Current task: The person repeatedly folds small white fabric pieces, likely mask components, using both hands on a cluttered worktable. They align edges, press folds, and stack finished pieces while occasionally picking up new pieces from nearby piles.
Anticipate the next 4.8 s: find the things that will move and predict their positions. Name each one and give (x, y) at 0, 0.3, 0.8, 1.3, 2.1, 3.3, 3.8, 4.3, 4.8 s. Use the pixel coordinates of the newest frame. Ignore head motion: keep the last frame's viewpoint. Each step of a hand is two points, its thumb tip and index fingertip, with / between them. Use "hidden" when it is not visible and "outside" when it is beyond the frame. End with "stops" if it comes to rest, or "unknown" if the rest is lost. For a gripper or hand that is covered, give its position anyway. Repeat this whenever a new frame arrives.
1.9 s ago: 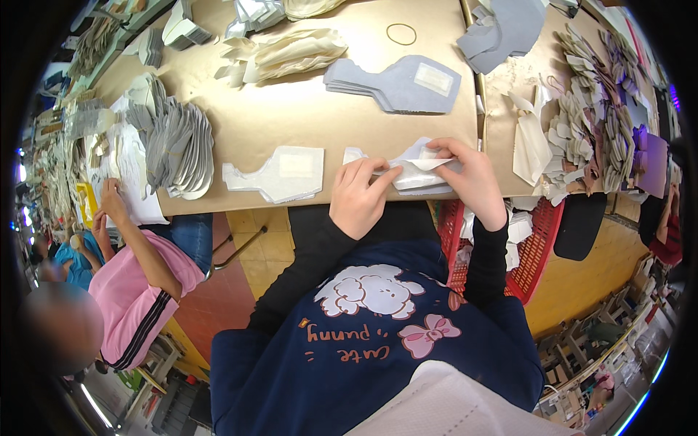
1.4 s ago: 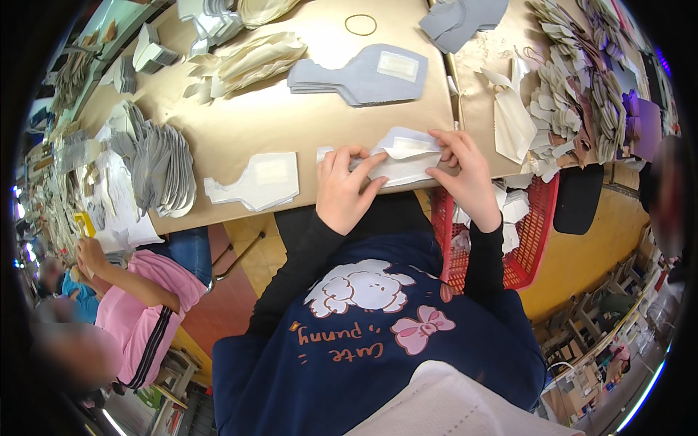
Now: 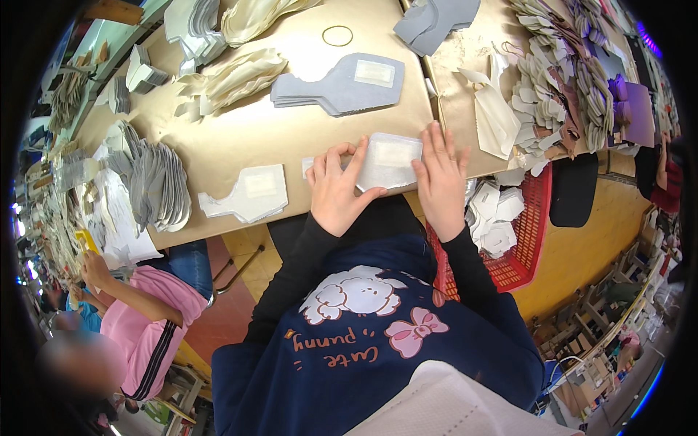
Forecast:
white fabric lining piece: (384, 163) (387, 160) (387, 160) (387, 160) (387, 160) (257, 198) (238, 199) (225, 211) (225, 211)
grey shaped fabric panel with patch: (384, 161) (384, 161) (384, 161) (384, 161) (384, 161) (254, 195) (240, 199) (225, 211) (225, 211)
grey shaped fabric panel with patch: (351, 83) (351, 83) (351, 83) (351, 83) (351, 83) (349, 81) (363, 161) (343, 171) (343, 171)
white fabric lining piece: hidden hidden hidden hidden hidden hidden hidden (255, 68) (268, 61)
left hand: (381, 190)/(369, 140) (379, 175)/(369, 133) (391, 182)/(374, 138) (399, 192)/(376, 135) (390, 174)/(369, 133) (314, 164)/(324, 151) (224, 189)/(224, 177) (253, 75)/(245, 74) (278, 70)/(270, 65)
right hand: (411, 162)/(416, 131) (408, 178)/(417, 144) (403, 175)/(408, 146) (411, 167)/(433, 123) (414, 143)/(412, 113) (352, 95)/(359, 84) (377, 202)/(369, 180) (357, 180)/(343, 153) (358, 178)/(344, 153)

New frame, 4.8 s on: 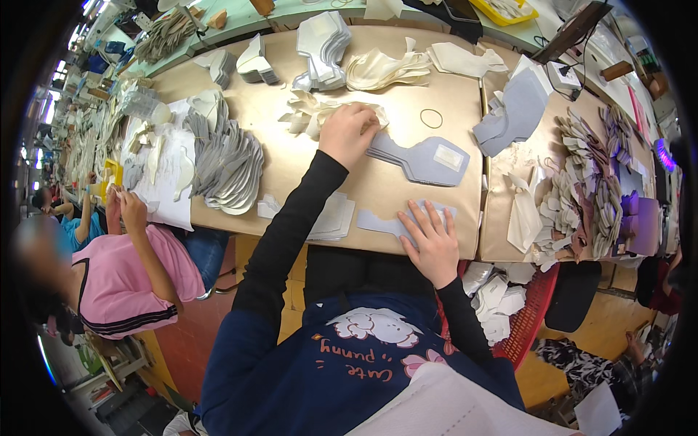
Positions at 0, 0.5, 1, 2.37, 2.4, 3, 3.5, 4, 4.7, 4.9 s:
white fabric lining piece: (371, 113) (307, 101) (297, 105) (400, 254) (400, 254) (394, 246) (428, 245) (405, 271) (394, 247) (440, 243)
left hand: (377, 125)/(371, 118) (290, 88)/(289, 90) (266, 104)/(264, 102) (409, 230)/(409, 223) (409, 231)/(409, 223) (399, 229)/(403, 223) (410, 254)/(420, 245) (399, 262)/(418, 251) (383, 247)/(389, 237) (371, 250)/(374, 227)
right hand: (404, 237)/(402, 212) (405, 233)/(403, 210) (340, 142)/(338, 119) (422, 222)/(424, 217) (424, 221)/(426, 216) (421, 226)/(419, 220) (447, 226)/(426, 212) (405, 272)/(390, 240) (409, 260)/(398, 234) (428, 237)/(426, 217)

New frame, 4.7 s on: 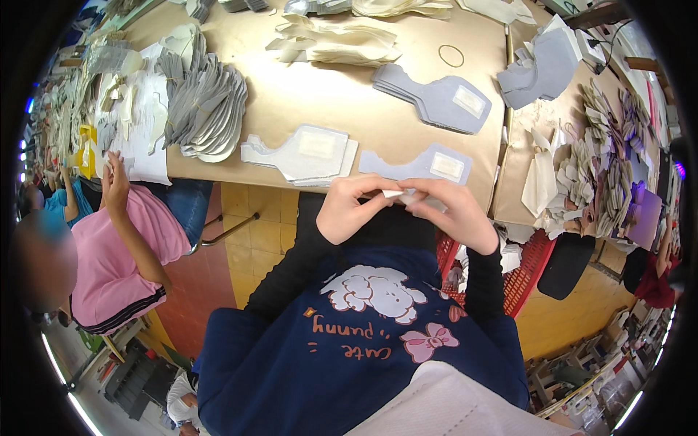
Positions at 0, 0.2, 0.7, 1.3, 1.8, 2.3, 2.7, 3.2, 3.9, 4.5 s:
white fabric lining piece: (401, 197) (455, 197) (419, 192) (415, 188) (417, 185) (419, 193) (412, 197) (426, 179) stops
left hand: (389, 196)/(396, 185) (373, 198)/(378, 173) (365, 205)/(368, 175) (368, 206)/(372, 176) (366, 205)/(372, 176) (358, 201)/(372, 170) (356, 202)/(369, 164) (353, 202)/(377, 169) (386, 203)/(392, 171) (389, 197)/(401, 176)
right hand: (418, 214)/(407, 183) (442, 189)/(441, 166) (388, 172)/(385, 167) (384, 168)/(378, 165) (387, 167)/(380, 164) (395, 170)/(388, 155) (413, 198)/(392, 163) (450, 179)/(441, 152) (448, 173)/(441, 149) (447, 169)/(441, 145)

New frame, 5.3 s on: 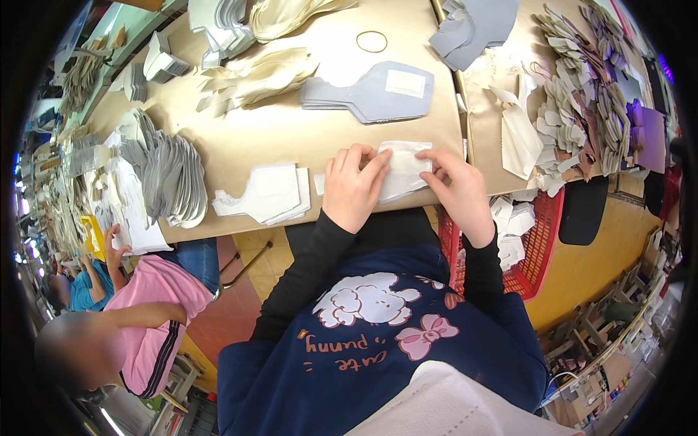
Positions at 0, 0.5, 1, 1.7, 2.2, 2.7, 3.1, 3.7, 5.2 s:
white fabric lining piece: (400, 170) (401, 168) (395, 167) (395, 170) (397, 169) (401, 173) (384, 190) (265, 218) (397, 177)
left hand: (384, 170)/(387, 151) (393, 181)/(392, 155) (370, 198)/(374, 189) (369, 201)/(374, 193) (386, 197)/(378, 188) (391, 193)/(391, 153) (381, 192)/(394, 161) (242, 208)/(256, 209) (348, 216)/(346, 194)
right hand: (425, 176)/(422, 154) (424, 175)/(420, 160) (426, 170)/(418, 161) (424, 182)/(419, 166) (423, 180)/(419, 162) (421, 175)/(419, 154) (396, 210)/(388, 190) (389, 202)/(377, 179) (406, 184)/(414, 143)

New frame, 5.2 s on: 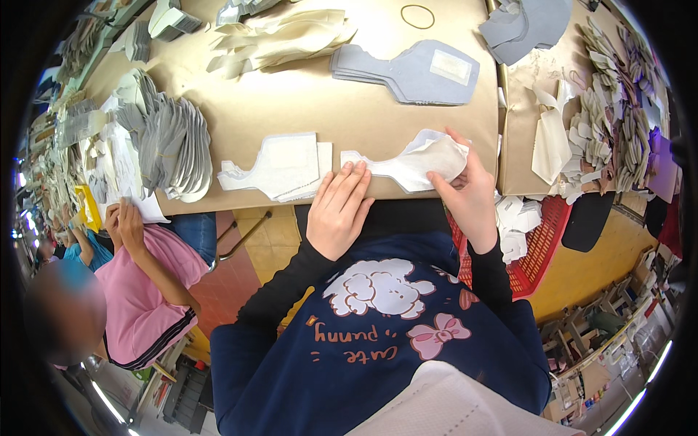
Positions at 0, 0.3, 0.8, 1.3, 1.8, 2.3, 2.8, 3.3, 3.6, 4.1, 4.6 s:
left hand: (367, 198)/(368, 174) (388, 190)/(392, 176) (392, 179)/(396, 170) (402, 164)/(412, 145) (412, 163)/(426, 136) (416, 175)/(437, 153) (430, 189)/(437, 175) (416, 199)/(431, 180) (405, 182)/(420, 162) (392, 211)/(409, 192) (405, 188)/(411, 179)
right hand: (434, 172)/(447, 130) (434, 169)/(452, 127) (438, 171)/(455, 126) (457, 163)/(456, 147) (453, 164)/(454, 145) (461, 159)/(460, 144) (462, 177)/(465, 178) (444, 184)/(453, 161) (443, 182)/(446, 153) (439, 199)/(450, 169) (462, 195)/(467, 196)

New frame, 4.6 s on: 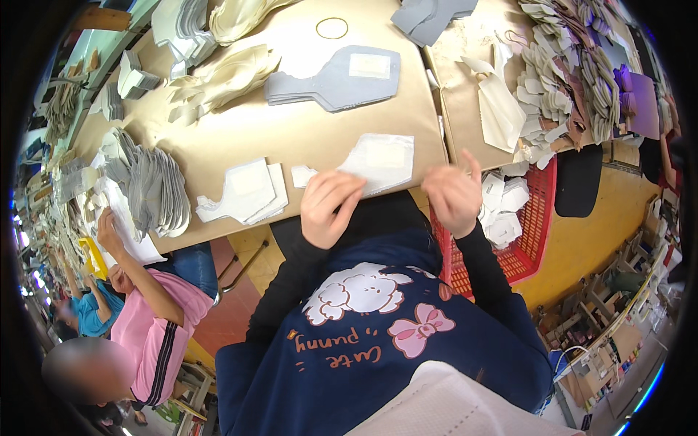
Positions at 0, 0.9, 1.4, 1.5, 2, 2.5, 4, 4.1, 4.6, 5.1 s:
grey shaped fabric panel with patch: (374, 163) (389, 167) (384, 176) (385, 176) (379, 179) (378, 178) (384, 176) (384, 172) (378, 170) (370, 162)
white fabric lining piece: (374, 163) (388, 168) (383, 177) (384, 177) (379, 180) (378, 178) (383, 177) (384, 172) (378, 170) (370, 162)
left hand: (360, 191)/(362, 181) (392, 149)/(394, 142) (388, 158)/(393, 151) (389, 158)/(394, 150) (407, 172)/(390, 166) (389, 170)/(392, 167) (379, 177)/(385, 161) (377, 180)/(388, 159) (378, 182)/(396, 153) (406, 202)/(408, 156)
right hand: (420, 186)/(425, 185) (419, 152)/(420, 150) (413, 155)/(413, 155) (413, 155)/(412, 155) (409, 165)/(408, 164) (407, 169)/(408, 168) (406, 164)/(412, 157) (407, 157)/(412, 152) (407, 175)/(399, 147) (450, 163)/(455, 134)

